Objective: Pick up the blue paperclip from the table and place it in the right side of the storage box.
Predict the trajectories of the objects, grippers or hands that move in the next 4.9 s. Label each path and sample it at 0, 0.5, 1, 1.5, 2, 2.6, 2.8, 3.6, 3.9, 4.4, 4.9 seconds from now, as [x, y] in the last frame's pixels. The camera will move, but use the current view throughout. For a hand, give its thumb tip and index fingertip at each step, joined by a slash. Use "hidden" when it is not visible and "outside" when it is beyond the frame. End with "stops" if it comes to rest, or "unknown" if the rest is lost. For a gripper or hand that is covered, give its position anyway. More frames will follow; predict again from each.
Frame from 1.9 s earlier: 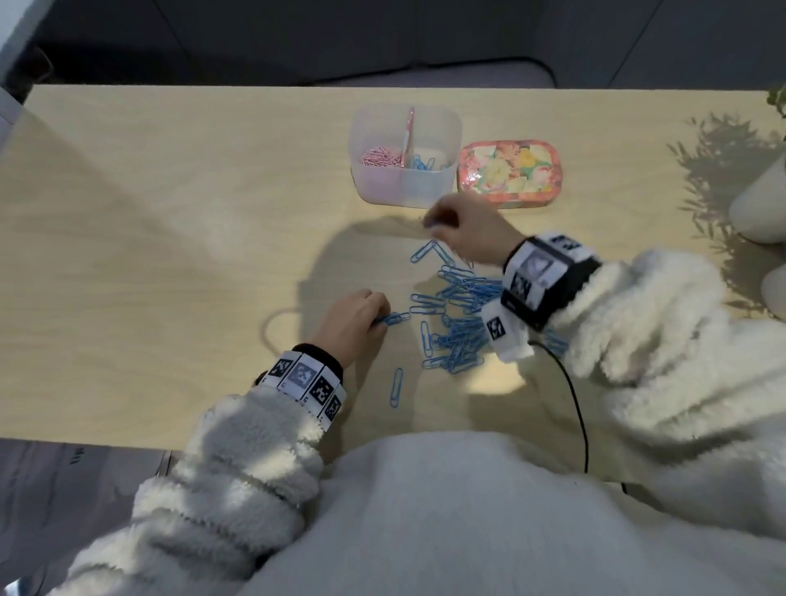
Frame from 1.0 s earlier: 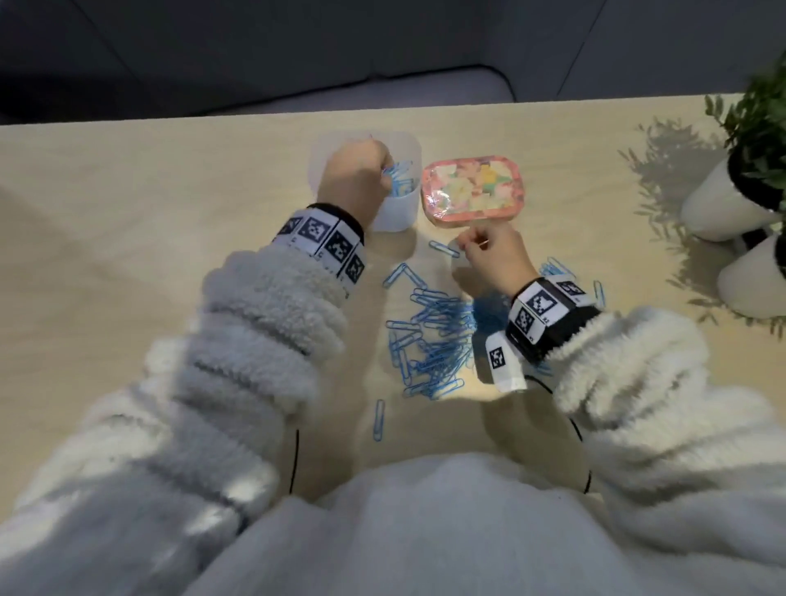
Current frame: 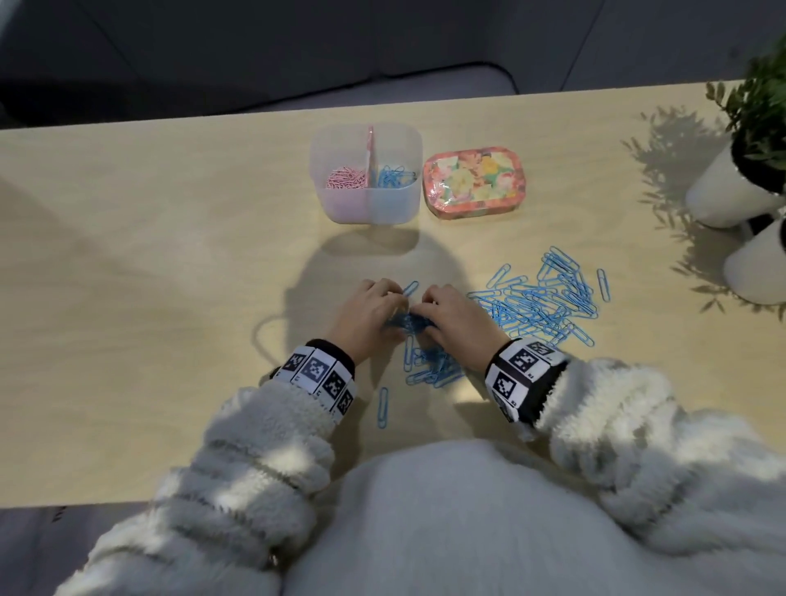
small bunch of blue paperclips: [418, 321] [426, 295] [404, 141] hidden hidden hidden hidden hidden hidden hidden hidden
small bunch of blue paperclips: [400, 321] [408, 310] [403, 312] [404, 157] hidden hidden hidden hidden hidden hidden hidden
bunch of blue paperclips: hidden [441, 353] [441, 353] [441, 353] [444, 352] [431, 333] [425, 328] [440, 225] [412, 145] hidden hidden
small bunch of blue paperclips: hidden hidden hidden hidden hidden hidden hidden [391, 323] [389, 285] [391, 148] hidden
left hand: [402, 335]/[402, 306] [391, 313]/[396, 303] [386, 309]/[389, 306] [389, 164]/[391, 160] [390, 371]/[390, 310] [414, 372]/[387, 312] [417, 355]/[407, 314] [395, 332]/[392, 328] [394, 289]/[388, 287] [390, 154]/[382, 153] [386, 276]/[381, 259]
right hand: [426, 329]/[415, 311] [434, 293]/[428, 289] [409, 149]/[412, 148] [469, 209]/[460, 221] [460, 385]/[454, 322] [442, 376]/[434, 295] [428, 349]/[423, 309] [437, 232]/[434, 229] [400, 146]/[408, 144] [464, 149]/[454, 157] [559, 282]/[559, 276]

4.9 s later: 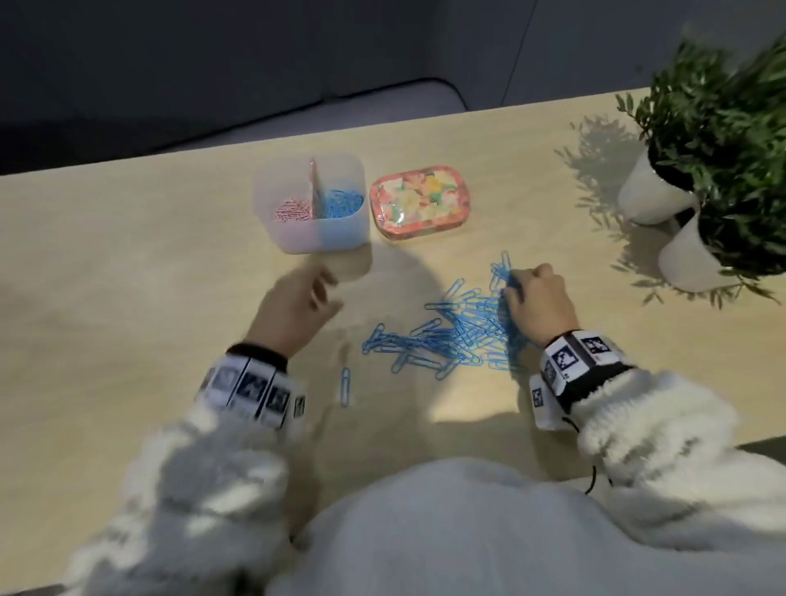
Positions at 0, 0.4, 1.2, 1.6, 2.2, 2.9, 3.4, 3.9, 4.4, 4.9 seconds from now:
large bunch of blue paperclips: [473, 327] [438, 344] [416, 332] [421, 249] [333, 198] hidden hidden hidden hidden hidden
small bunch of blue paperclips: hidden hidden [400, 329] [384, 328] [349, 267] [355, 200] hidden hidden hidden hidden
bunch of blue paperclips: hidden hidden hidden [457, 356] [457, 356] [457, 356] [442, 353] [416, 347] [416, 341] [403, 326]
left hand: [339, 305]/[332, 288] [388, 352]/[379, 335] [396, 329]/[399, 320] [373, 336]/[375, 325] [343, 272]/[343, 265] [339, 197]/[342, 198] [387, 375]/[373, 347] [426, 404]/[384, 341] [421, 382]/[398, 329] [383, 338]/[379, 328]
right hand: [509, 291]/[510, 285] [479, 292]/[468, 282] [429, 327]/[422, 322] [400, 229]/[399, 228] [335, 165]/[332, 166] [541, 319]/[551, 317] [445, 386]/[448, 334] [453, 393]/[460, 318] [418, 377]/[423, 329] [424, 328]/[422, 327]

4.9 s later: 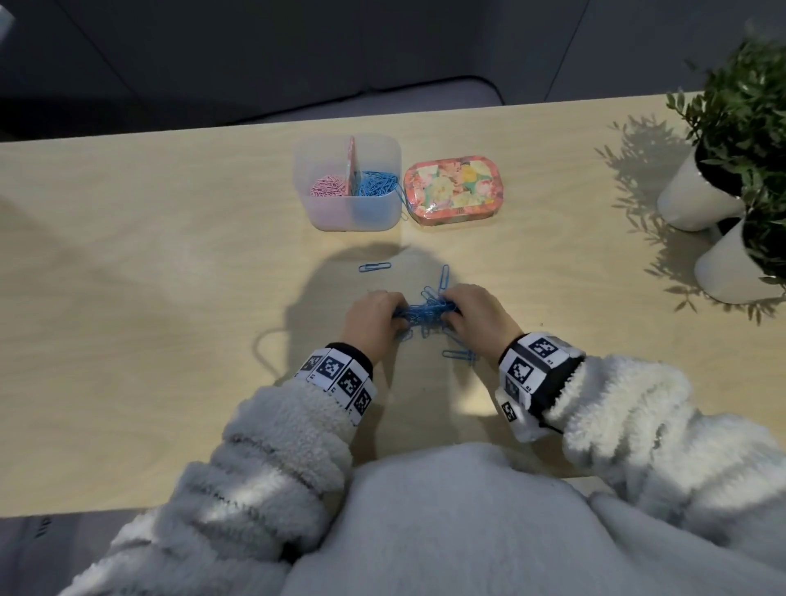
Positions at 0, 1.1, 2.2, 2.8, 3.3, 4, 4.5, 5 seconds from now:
bunch of blue paperclips: [425, 312] [383, 182] hidden hidden hidden hidden hidden hidden
bunch of blue paperclips: hidden [417, 321] [428, 319] [421, 322] [412, 321] [379, 135] hidden hidden
small bunch of blue paperclips: hidden hidden hidden hidden hidden [392, 301] [382, 170] hidden
left hand: [405, 318]/[402, 309] [380, 170]/[366, 162] [403, 333]/[406, 295] [421, 342]/[409, 300] [391, 317]/[398, 310] [382, 305]/[381, 300] [374, 181]/[371, 159] [394, 315]/[386, 297]
right hand: [446, 312]/[445, 312] [406, 205]/[406, 193] [446, 343]/[445, 291] [423, 345]/[416, 297] [459, 356]/[442, 336] [374, 147]/[380, 152] [423, 189]/[408, 192] [446, 326]/[421, 297]

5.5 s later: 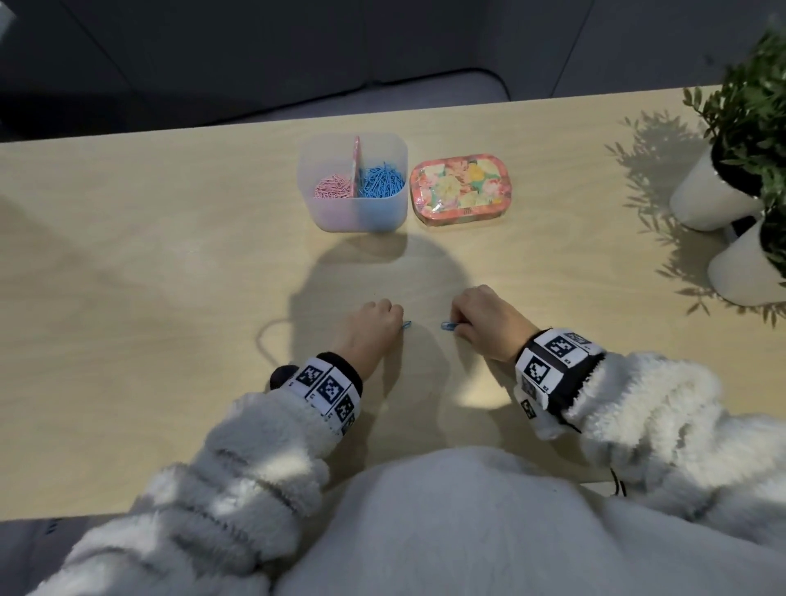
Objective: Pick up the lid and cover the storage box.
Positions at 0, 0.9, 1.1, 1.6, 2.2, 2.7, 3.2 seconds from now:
floral pink lid: [461, 188] [461, 188] [461, 188] [456, 187] [410, 155] [352, 187] [343, 185]
translucent divided storage box: [354, 183] [354, 183] [354, 183] [356, 187] [362, 220] [369, 243] [364, 243]
few blue paperclips: [450, 326] [397, 163] hidden hidden hidden hidden hidden
left hand: [391, 319]/[390, 315] [334, 160]/[339, 150] [303, 175]/[287, 151] [315, 185]/[297, 164] [318, 215]/[303, 194] [309, 179]/[317, 178] [314, 177]/[322, 171]
right hand: [460, 325]/[459, 324] [401, 170]/[399, 166] [386, 139]/[385, 141] [466, 190]/[505, 194] [454, 155]/[470, 120] [394, 178]/[416, 161] [391, 180]/[407, 156]

